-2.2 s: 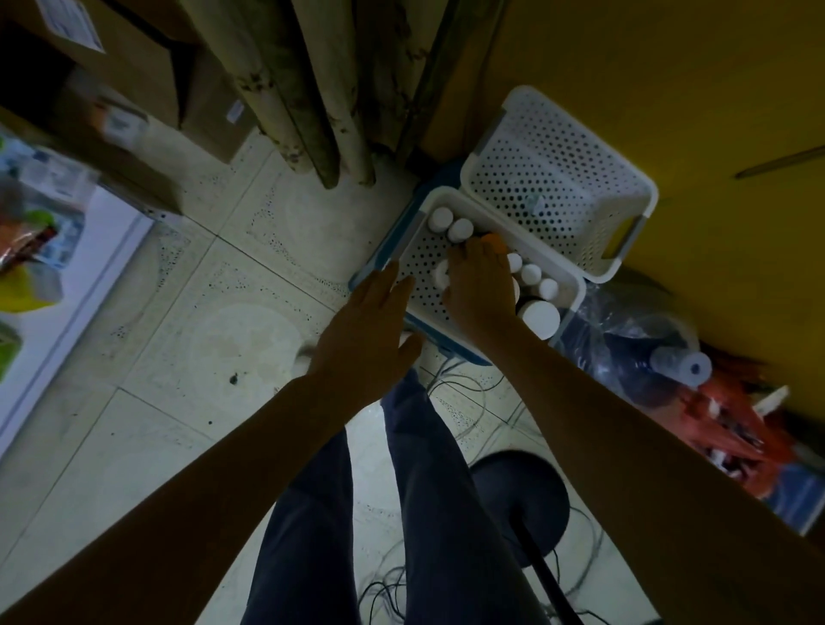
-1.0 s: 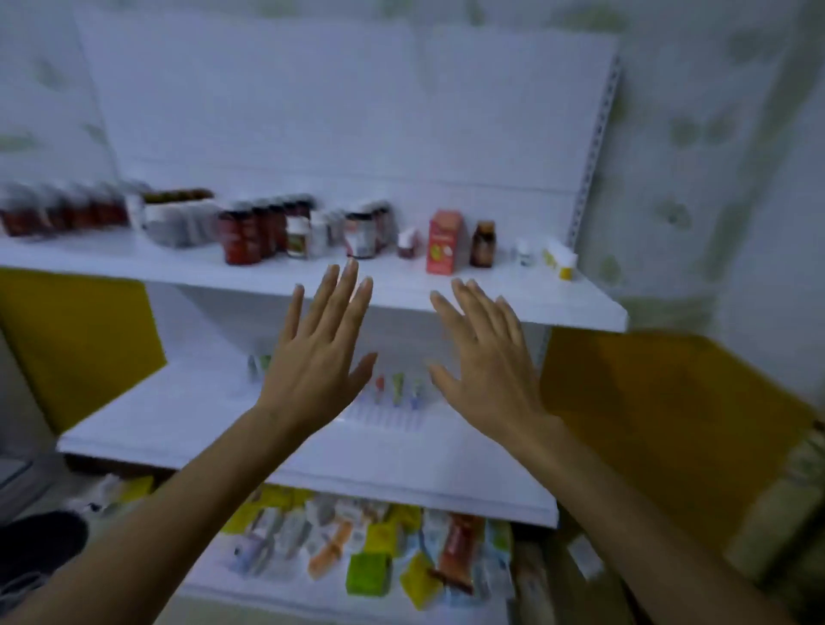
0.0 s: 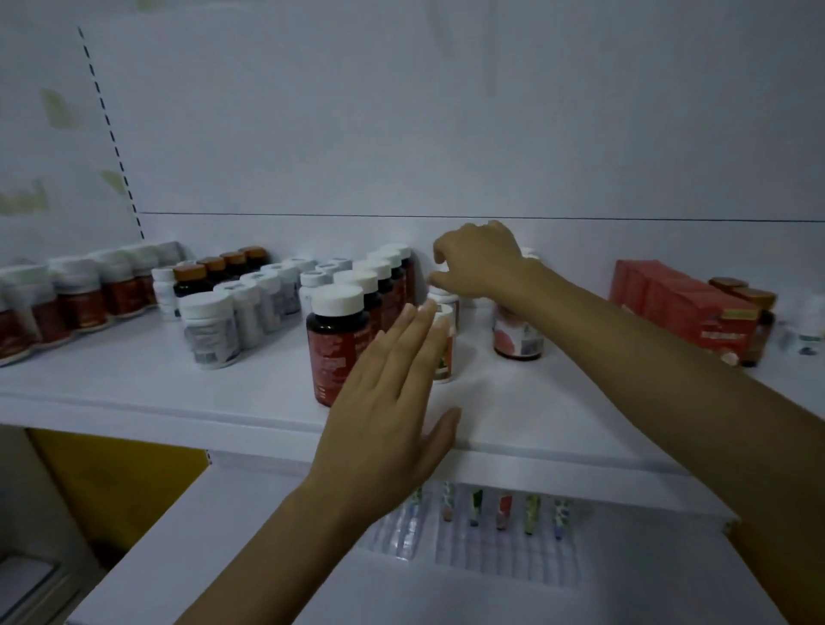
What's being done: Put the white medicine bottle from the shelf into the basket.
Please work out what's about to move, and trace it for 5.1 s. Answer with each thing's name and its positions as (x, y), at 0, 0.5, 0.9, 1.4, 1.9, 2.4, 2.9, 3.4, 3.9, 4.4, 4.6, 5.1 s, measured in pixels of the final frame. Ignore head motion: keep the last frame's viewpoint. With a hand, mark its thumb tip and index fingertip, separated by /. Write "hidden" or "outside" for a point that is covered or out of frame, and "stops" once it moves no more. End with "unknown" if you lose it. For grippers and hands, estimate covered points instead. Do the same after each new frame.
small white medicine bottle with orange and green label: (443, 309) (448, 291) (473, 282) (404, 395) (395, 418) (440, 521) hidden hidden hidden hidden hidden hidden
left hand: (455, 403)/(438, 317) (454, 393)/(458, 341) (400, 379)/(409, 341) (364, 416)/(376, 378) (358, 465)/(336, 383) (397, 585)/(397, 484) unknown
right hand: (427, 270)/(442, 256) (430, 261)/(454, 251) (498, 240)/(524, 252) (433, 378)/(452, 349) (387, 424)/(445, 365) (403, 547)/(494, 456) unknown

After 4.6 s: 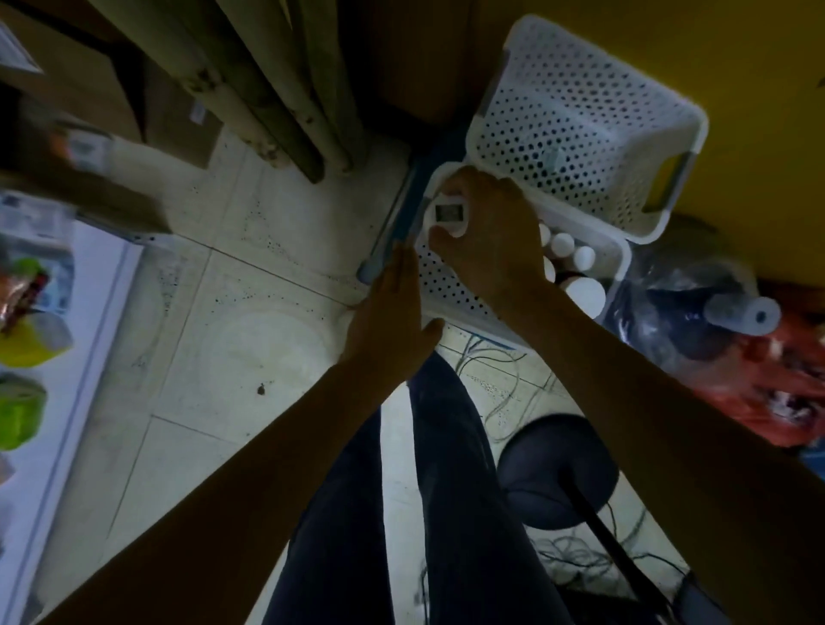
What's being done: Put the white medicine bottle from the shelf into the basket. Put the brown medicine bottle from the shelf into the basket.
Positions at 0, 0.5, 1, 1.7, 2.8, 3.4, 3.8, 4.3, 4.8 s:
small white medicine bottle with orange and green label: (447, 219) (437, 244) (459, 264) (465, 249) (482, 292) hidden hidden hidden hidden
left hand: (449, 315)/(409, 236) (444, 307)/(410, 232) (439, 279)/(444, 205) (424, 281)/(424, 236) (353, 369)/(348, 244) unknown
right hand: (430, 225)/(443, 195) (427, 252)/(439, 217) (464, 282)/(468, 257) (473, 277)/(482, 249) (470, 329)/(479, 231) unknown

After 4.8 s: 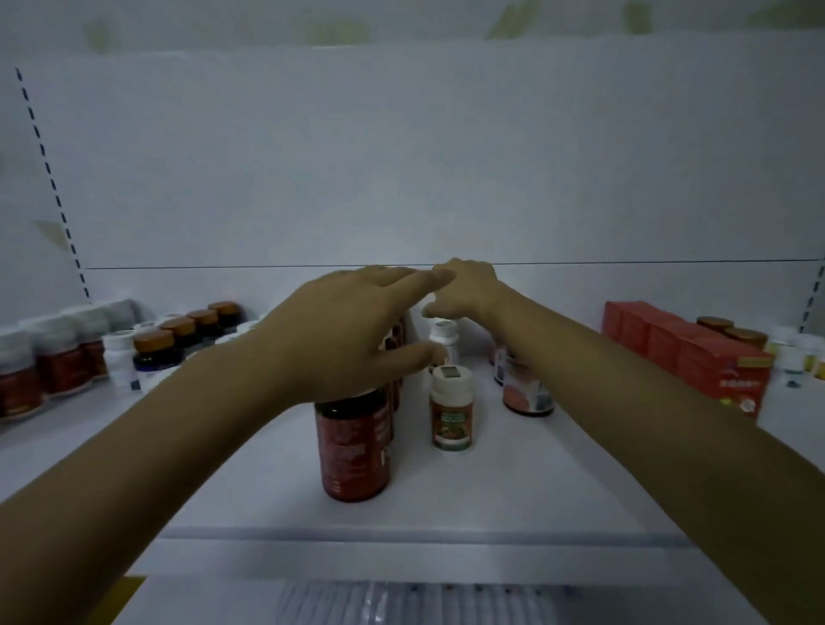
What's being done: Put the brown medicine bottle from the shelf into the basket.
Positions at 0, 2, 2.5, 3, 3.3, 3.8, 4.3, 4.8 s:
small white medicine bottle with orange and green label: (442, 344) hidden (526, 282) (489, 262) (461, 261) (446, 339) (442, 344) (442, 344)

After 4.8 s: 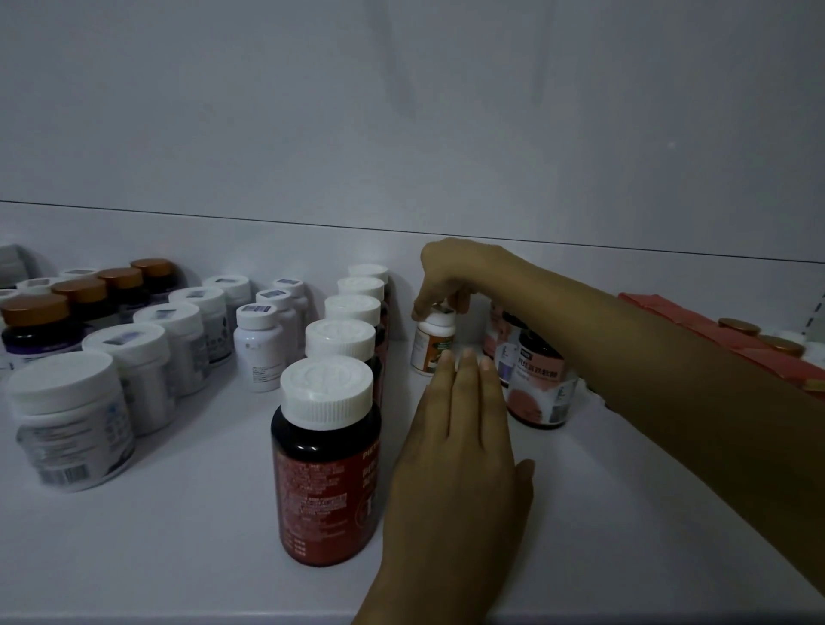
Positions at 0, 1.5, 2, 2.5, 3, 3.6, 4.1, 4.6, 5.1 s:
small white medicine bottle with orange and green label: (441, 313) (687, 264) outside outside (715, 403) (440, 251) (439, 305) hidden hidden
small white medicine bottle with orange and green label: (497, 428) (497, 428) (497, 428) (497, 428) (497, 428) (497, 428) (497, 428) (497, 428) (440, 390)
left hand: (519, 489)/(467, 385) (609, 310)/(625, 253) outside outside (646, 477)/(698, 421) (527, 452)/(494, 384) (513, 448)/(500, 401) (527, 463)/(518, 414) (368, 515)/(271, 430)
right hand: (415, 317)/(443, 297) (739, 177)/(755, 158) outside outside (796, 331)/(772, 305) (420, 231)/(438, 209) (427, 298)/(438, 290) (421, 298)/(430, 296) (417, 375)/(425, 327)

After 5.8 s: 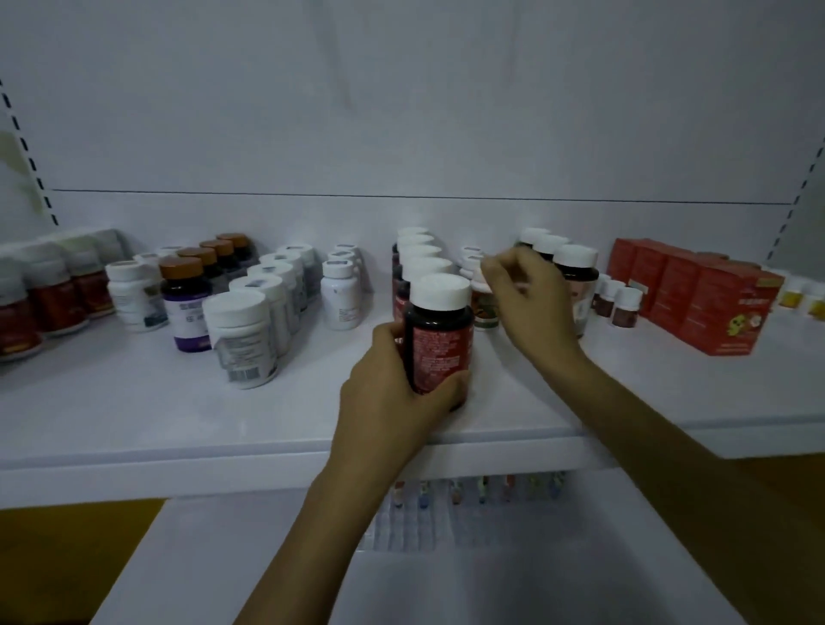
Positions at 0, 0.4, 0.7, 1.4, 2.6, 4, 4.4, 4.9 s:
brown bottle with red Fe label and white cap: (438, 341) (408, 329) (372, 351) (326, 374) (378, 476) (385, 368) (371, 381) (371, 381)
brown bottle with red Fe label and white cap: (425, 277) (425, 277) (425, 277) (425, 277) (425, 277) (425, 277) (419, 302) (417, 236)
left hand: (471, 375)/(424, 324) (419, 368)/(423, 322) (394, 386)/(400, 356) (388, 398)/(383, 356) (424, 488)/(400, 463) (453, 401)/(406, 303) (447, 387)/(415, 327) (448, 385)/(410, 317)
right hand: (486, 262)/(485, 274) (464, 397)/(467, 338) (313, 472)/(429, 367) (427, 402)/(401, 432) (435, 451)/(442, 373) (434, 309)/(490, 279) (381, 266)/(433, 238) (391, 176)/(431, 161)

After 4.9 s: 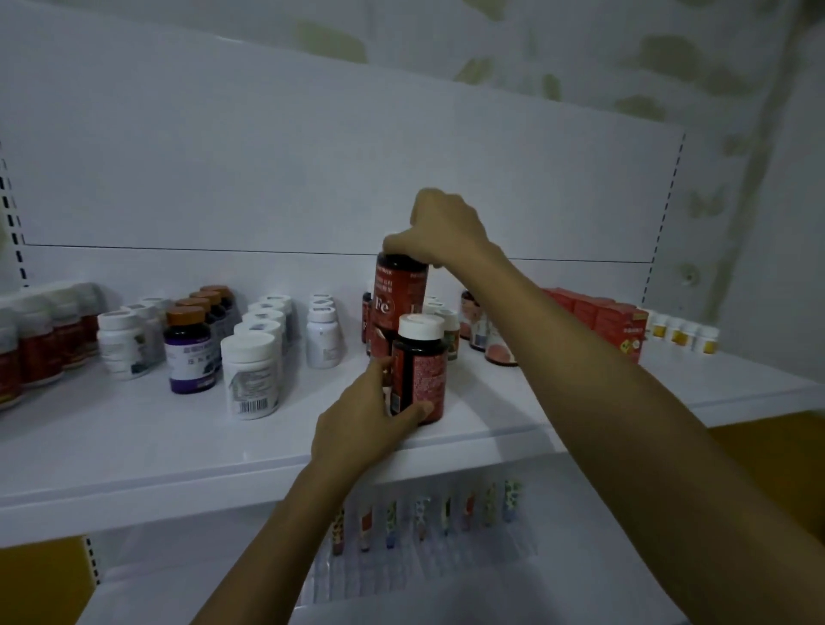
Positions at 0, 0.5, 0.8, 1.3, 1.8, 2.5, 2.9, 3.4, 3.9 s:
brown bottle with red Fe label and white cap: (401, 286) (386, 253) (393, 282) (447, 349) (459, 366) (404, 249) (400, 277) (391, 336) (407, 322)
left hand: (435, 398)/(398, 348) (319, 280)/(371, 268) (421, 353)/(373, 286) (372, 352)/(435, 357) (470, 427)/(418, 336) (435, 371)/(352, 300) (437, 385)/(399, 340) (433, 385)/(396, 354) (444, 374)/(409, 333)
right hand: (385, 242)/(414, 233) (430, 201)/(427, 195) (471, 267)/(441, 263) (470, 367)/(467, 306) (472, 373)/(468, 324) (425, 207)/(436, 209) (381, 245)/(413, 239) (380, 313)/(414, 318) (401, 267)/(421, 281)

